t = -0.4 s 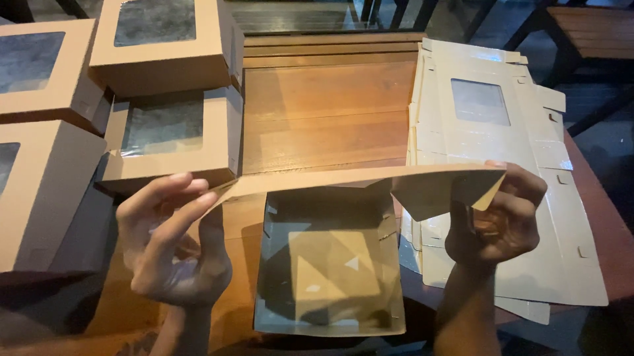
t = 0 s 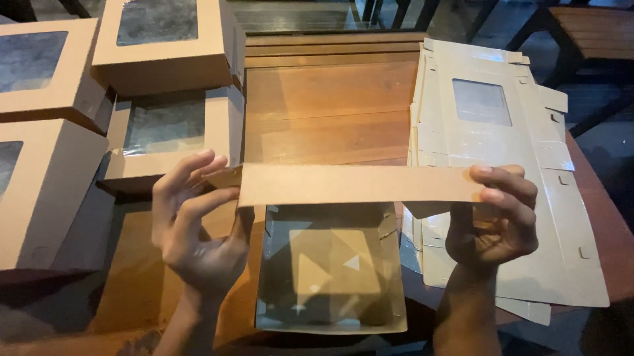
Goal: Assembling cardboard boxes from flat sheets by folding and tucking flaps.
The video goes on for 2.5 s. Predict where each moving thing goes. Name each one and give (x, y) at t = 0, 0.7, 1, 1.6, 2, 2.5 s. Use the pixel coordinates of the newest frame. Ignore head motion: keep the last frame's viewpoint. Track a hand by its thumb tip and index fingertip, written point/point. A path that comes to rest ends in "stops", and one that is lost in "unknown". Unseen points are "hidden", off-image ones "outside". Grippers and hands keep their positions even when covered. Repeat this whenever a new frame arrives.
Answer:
brown cardboard box with window lid: (337, 232) (336, 188) (334, 178) (315, 155) (307, 172) (306, 180)
left hand: (252, 192)/(238, 190) (253, 101)/(256, 149) (258, 88)/(269, 113) (256, 139)/(232, 114) (318, 234)/(300, 206) (315, 238)/(302, 226)
right hand: (453, 192)/(491, 190) (449, 188)/(452, 188) (430, 180)/(412, 196) (366, 207)/(345, 204) (345, 217)/(342, 206) (337, 232)/(335, 218)

